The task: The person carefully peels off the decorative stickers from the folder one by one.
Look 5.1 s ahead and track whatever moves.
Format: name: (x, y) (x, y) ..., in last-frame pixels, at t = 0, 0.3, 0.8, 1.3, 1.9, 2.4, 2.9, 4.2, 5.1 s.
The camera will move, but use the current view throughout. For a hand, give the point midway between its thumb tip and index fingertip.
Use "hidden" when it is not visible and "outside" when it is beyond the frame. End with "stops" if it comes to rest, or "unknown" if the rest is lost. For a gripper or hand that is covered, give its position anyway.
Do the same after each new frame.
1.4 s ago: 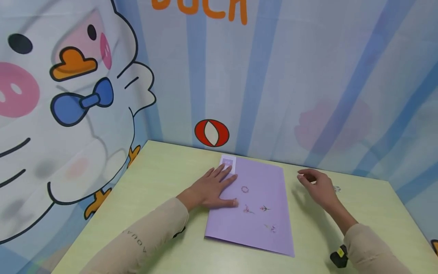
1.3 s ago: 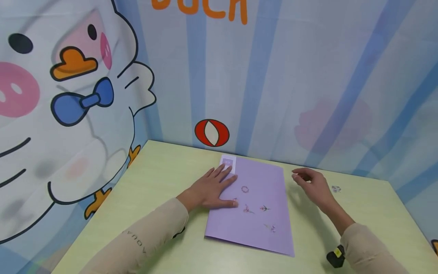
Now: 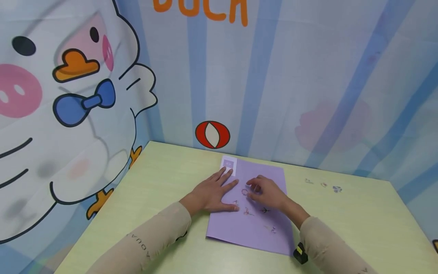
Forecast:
ring-shaped wreath sticker: (244, 192) (244, 192) (244, 192) (244, 193) (244, 194) (245, 194) (246, 194) (257, 194) (279, 187)
right hand: (245, 185) (244, 187) (243, 188) (243, 188) (242, 189) (244, 188) (245, 187) (257, 187) (277, 181)

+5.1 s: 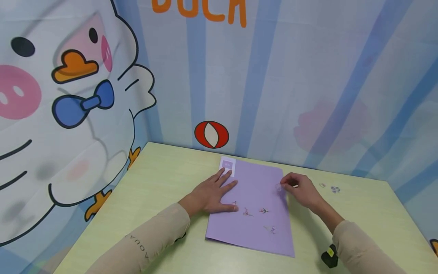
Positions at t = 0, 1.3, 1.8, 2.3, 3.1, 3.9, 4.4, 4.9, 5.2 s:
ring-shaped wreath sticker: (279, 187) (334, 183) (348, 192) stops
right hand: (276, 181) (327, 178) (342, 187) (343, 186) (345, 186) (345, 187) (343, 186) (320, 178) (297, 173)

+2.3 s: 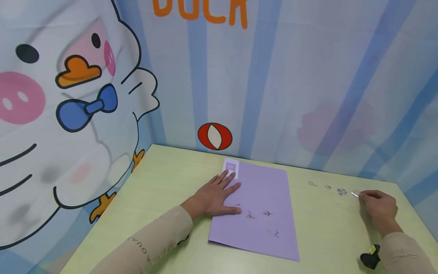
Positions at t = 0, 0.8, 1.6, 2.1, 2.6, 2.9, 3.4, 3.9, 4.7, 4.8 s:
right hand: (351, 189) (353, 189) (353, 190) (351, 189) (326, 180) (302, 175) (271, 183) (249, 193) (237, 201) (237, 201)

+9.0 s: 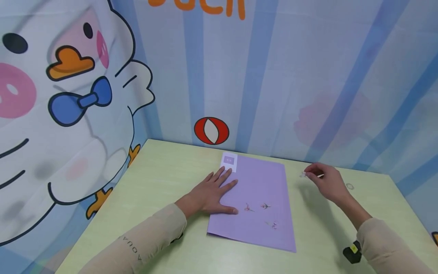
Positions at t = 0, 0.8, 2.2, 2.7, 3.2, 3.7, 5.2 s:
small pink flower sticker: (303, 175) (342, 176) (354, 194) stops
right hand: (298, 170) (334, 172) (353, 186) (352, 185) (337, 176) (311, 171) (267, 190)

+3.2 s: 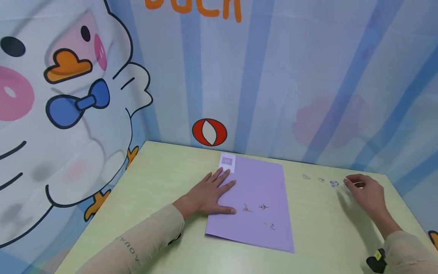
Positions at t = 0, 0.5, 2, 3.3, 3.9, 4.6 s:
right hand: (335, 176) (309, 171) (266, 191) (260, 202) stops

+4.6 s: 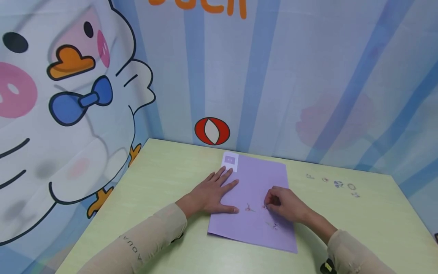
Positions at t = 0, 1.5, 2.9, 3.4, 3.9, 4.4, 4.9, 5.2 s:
dark-leaved flower sticker: (265, 206) (271, 203) (310, 187) (310, 189) (310, 189) (310, 189) hidden hidden
right hand: (263, 200) (269, 195) (302, 183) (303, 184) (304, 183) (305, 184) (294, 181) (284, 181)

